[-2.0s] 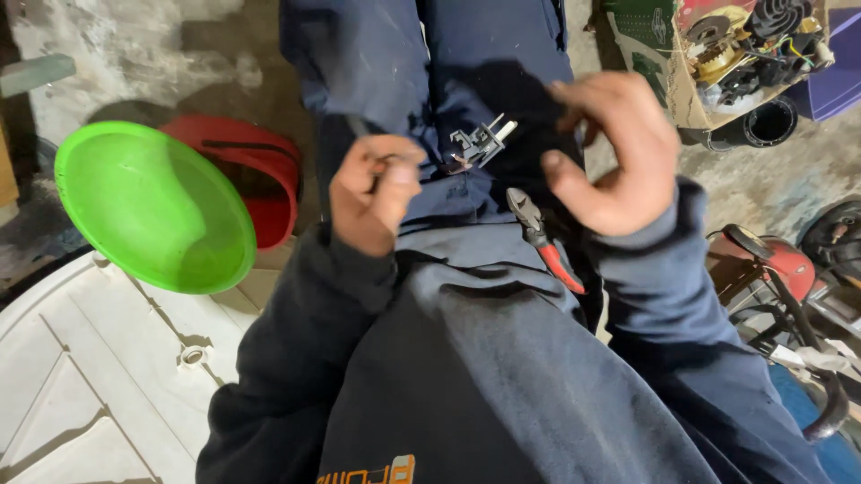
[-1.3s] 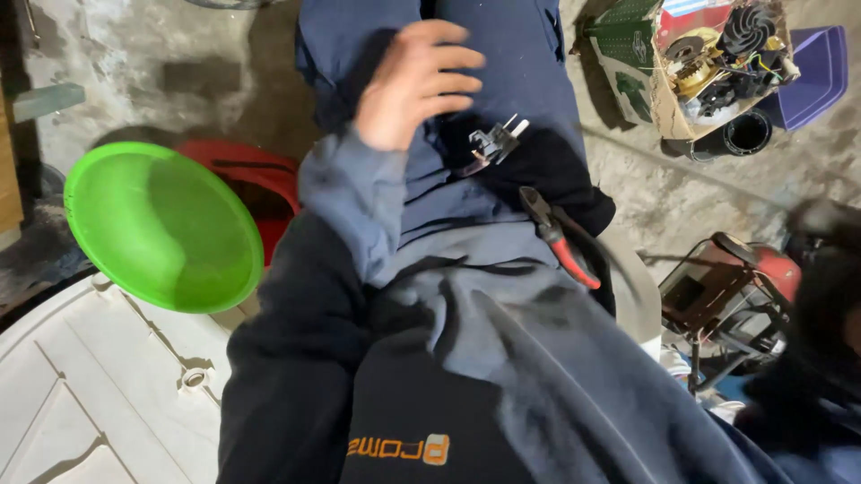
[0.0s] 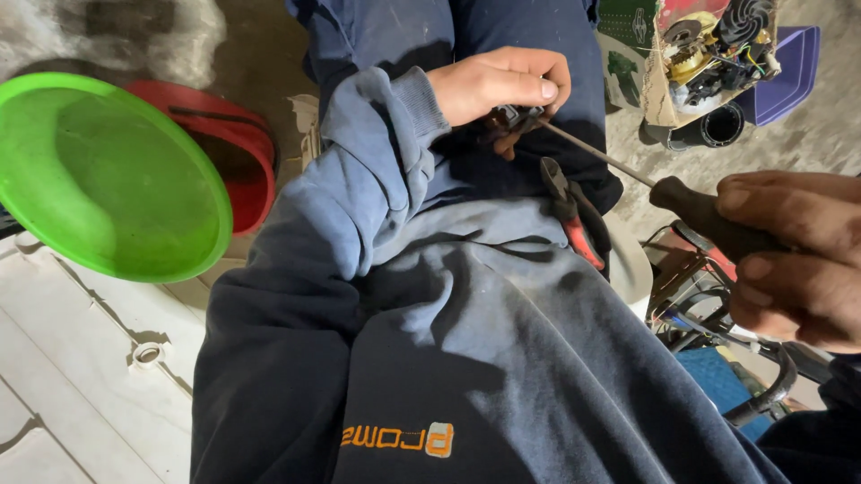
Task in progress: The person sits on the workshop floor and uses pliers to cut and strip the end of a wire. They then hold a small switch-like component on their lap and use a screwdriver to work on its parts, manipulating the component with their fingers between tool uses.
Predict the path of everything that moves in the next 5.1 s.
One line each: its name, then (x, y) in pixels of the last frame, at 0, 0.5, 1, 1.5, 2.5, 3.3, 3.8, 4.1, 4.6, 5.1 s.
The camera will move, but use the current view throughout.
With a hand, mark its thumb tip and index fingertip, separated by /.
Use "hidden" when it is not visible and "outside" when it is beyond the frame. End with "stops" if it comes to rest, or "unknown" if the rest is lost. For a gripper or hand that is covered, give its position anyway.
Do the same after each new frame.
small grey electrical plug insert with metal prongs: (515, 118) (515, 119) (511, 115) (505, 113) (500, 104) (501, 101) (500, 99) (492, 95) stops
screwdriver with black and orange handle: (662, 192) (650, 189) (641, 184) (594, 203) (582, 202) (598, 193) (605, 177) (593, 171) (591, 174) (608, 164)
left hand: (553, 92)/(551, 111) (552, 102)/(544, 112) (548, 98)/(542, 107) (540, 89)/(536, 101) (527, 83)/(527, 94) (521, 78)/(523, 90) (521, 74)/(525, 87) (515, 70)/(520, 83) stops
right hand: (754, 266)/(770, 250) (699, 289)/(736, 248) (679, 278)/(711, 251) (653, 283)/(624, 266) (646, 254)/(604, 240) (642, 282)/(611, 231) (673, 221)/(627, 188) (639, 229)/(664, 195) (655, 214)/(614, 167) (629, 203)/(645, 164)

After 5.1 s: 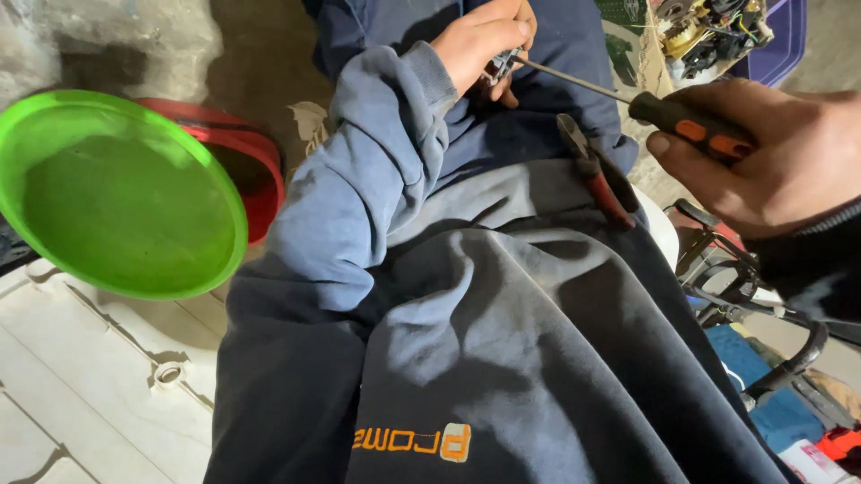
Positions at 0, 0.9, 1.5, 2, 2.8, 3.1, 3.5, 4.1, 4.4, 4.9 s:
small grey electrical plug insert with metal prongs: (502, 65) (502, 61) (508, 58) (509, 63) (488, 71) (490, 80) (486, 79) (489, 82) stops
screwdriver with black and orange handle: (636, 105) (621, 98) (633, 86) (633, 101) (615, 98) (602, 108) (598, 110) (603, 128) (631, 136) (610, 121)
left hand: (524, 31)/(528, 42) (520, 33)/(521, 42) (523, 25)/(526, 33) (523, 31)/(524, 39) (509, 41)/(507, 53) (509, 46)/(507, 60) (506, 48)/(505, 59) (506, 51)/(505, 62) (511, 56)/(511, 70) (508, 59)/(507, 72)
right hand: (663, 141)/(676, 99) (628, 125)/(636, 92) (642, 99)/(677, 74) (634, 98)/(650, 99) (650, 128)/(604, 91) (622, 128)/(610, 102) (633, 144)/(596, 104) (613, 133)/(601, 119) (632, 149)/(628, 118) (629, 150)/(611, 113)

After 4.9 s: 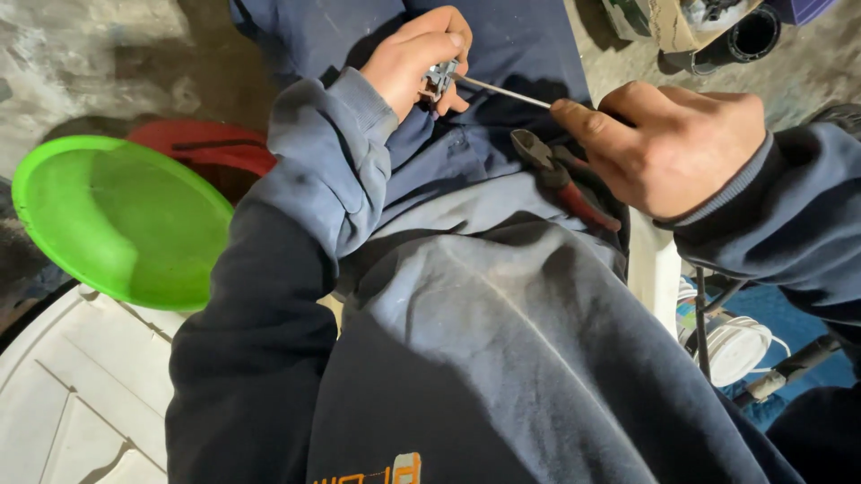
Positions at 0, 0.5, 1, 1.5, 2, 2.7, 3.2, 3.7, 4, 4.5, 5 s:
screwdriver with black and orange handle: (561, 110) (559, 109) (557, 107) (559, 105) (559, 105) (554, 106) (552, 106) (545, 96) (540, 94) (535, 105) (527, 100)
right hand: (591, 140)/(558, 102) (587, 134)/(554, 102) (587, 131)/(550, 102) (588, 126)/(553, 97) (590, 129)/(552, 99) (583, 130)/(551, 99) (584, 129)/(548, 100) (592, 118)/(536, 94) (578, 124)/(539, 93) (560, 133)/(540, 100) (557, 140)/(521, 96)

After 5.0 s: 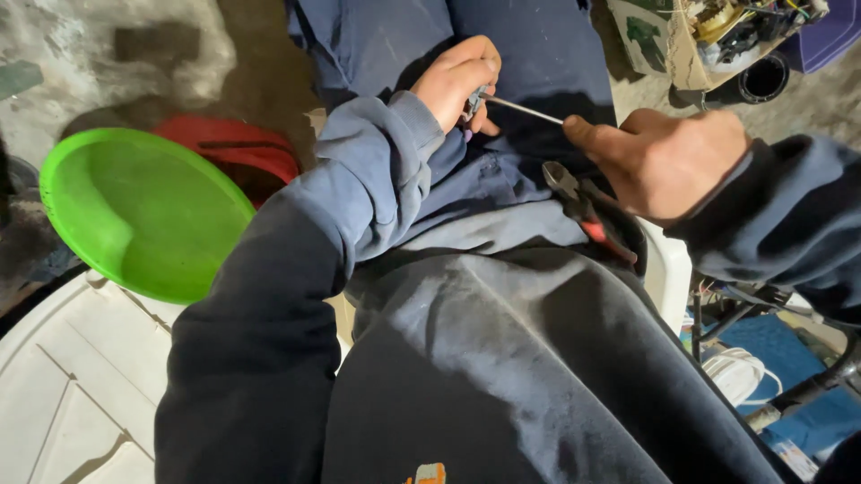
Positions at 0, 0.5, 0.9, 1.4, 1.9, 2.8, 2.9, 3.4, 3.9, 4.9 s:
small grey electrical plug insert with metal prongs: (475, 102) (476, 105) (480, 106) (490, 92) (493, 82) (573, 85) (573, 85) (573, 43) (571, 37) (579, 53)
screwdriver with black and orange handle: (572, 126) (576, 132) (588, 139) (653, 176) (626, 175) (620, 41) (621, 44) (602, 4) (598, 9) (608, 7)
cutting pliers with red and grey handles: (587, 212) (587, 212) (587, 212) (597, 203) (588, 196) (559, 218) stops
left hand: (489, 65)/(489, 78) (495, 70)/(495, 82) (501, 68)/(499, 82) (514, 39)/(526, 54) (456, 131)/(465, 79) (569, 118)/(569, 132) (569, 118)/(568, 131) (557, 90)/(563, 66) (537, 65)/(544, 57) (550, 71)/(558, 69)
right hand: (598, 166)/(567, 122) (598, 150)/(579, 127) (606, 157)/(590, 135) (626, 211)/(655, 178) (601, 222)/(616, 163) (612, 56)/(568, 60) (612, 54)/(570, 58) (603, 14)/(576, 13) (597, 18)/(578, 7) (598, 35)/(594, 25)

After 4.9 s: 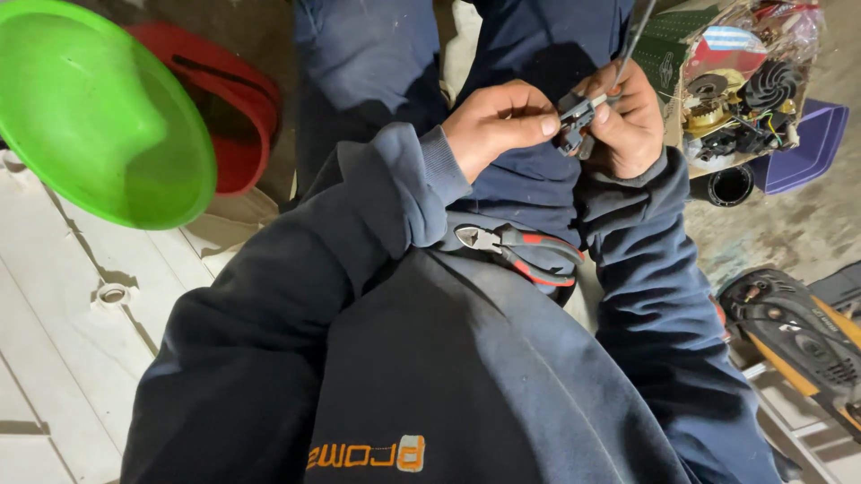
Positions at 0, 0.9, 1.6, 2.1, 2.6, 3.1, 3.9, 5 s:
small grey electrical plug insert with metal prongs: (579, 117) (570, 118) (564, 124) (557, 128) (561, 128) (561, 125) (543, 136) (556, 159)
screwdriver with black and orange handle: (615, 89) (604, 90) (609, 99) (609, 102) (615, 105) (612, 99) (571, 158) (629, 107)
left hand: (551, 122)/(556, 123) (548, 119)/(553, 126) (547, 132)/(547, 128) (531, 138)/(532, 131) (535, 138)/(533, 130) (532, 141)/(528, 132) (526, 147)/(530, 133) (528, 165)/(530, 153)
right hand: (600, 108)/(598, 98) (590, 106)/(596, 93) (587, 119)/(599, 96) (581, 126)/(595, 109) (581, 124)/(595, 113) (580, 116)/(594, 105) (552, 157)/(557, 137) (613, 157)/(621, 103)

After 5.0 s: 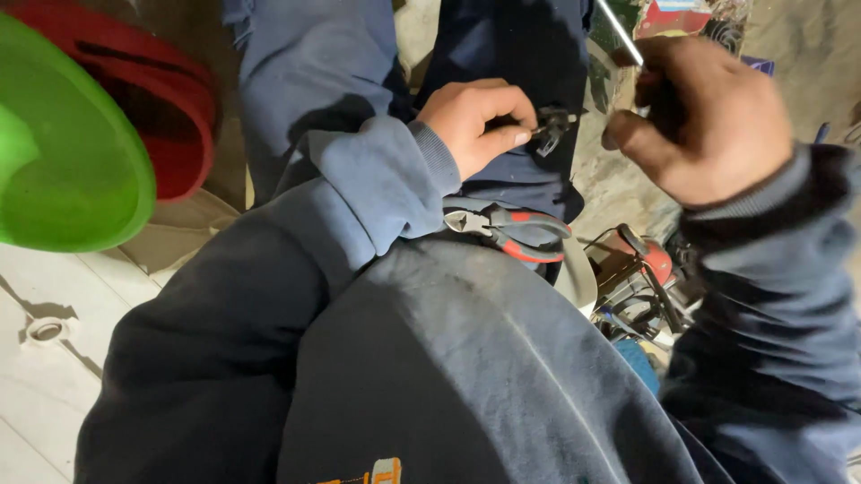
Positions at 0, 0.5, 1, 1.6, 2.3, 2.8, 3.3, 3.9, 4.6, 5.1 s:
small grey electrical plug insert with metal prongs: (553, 129) (542, 146) (539, 151) (534, 154) (533, 153) (538, 151) (539, 148) (521, 160) (521, 164) (515, 155)
screwdriver with black and orange handle: (642, 66) (662, 146) (674, 196) (680, 177) hidden hidden hidden hidden hidden hidden
left hand: (523, 137)/(524, 124) (513, 157)/(513, 148) (511, 160)/(511, 153) (508, 164)/(508, 158) (509, 163)/(511, 159) (514, 160)/(513, 155) (517, 151)/(510, 149) (507, 162)/(497, 148) (509, 159)/(497, 150) (506, 151)/(497, 135)

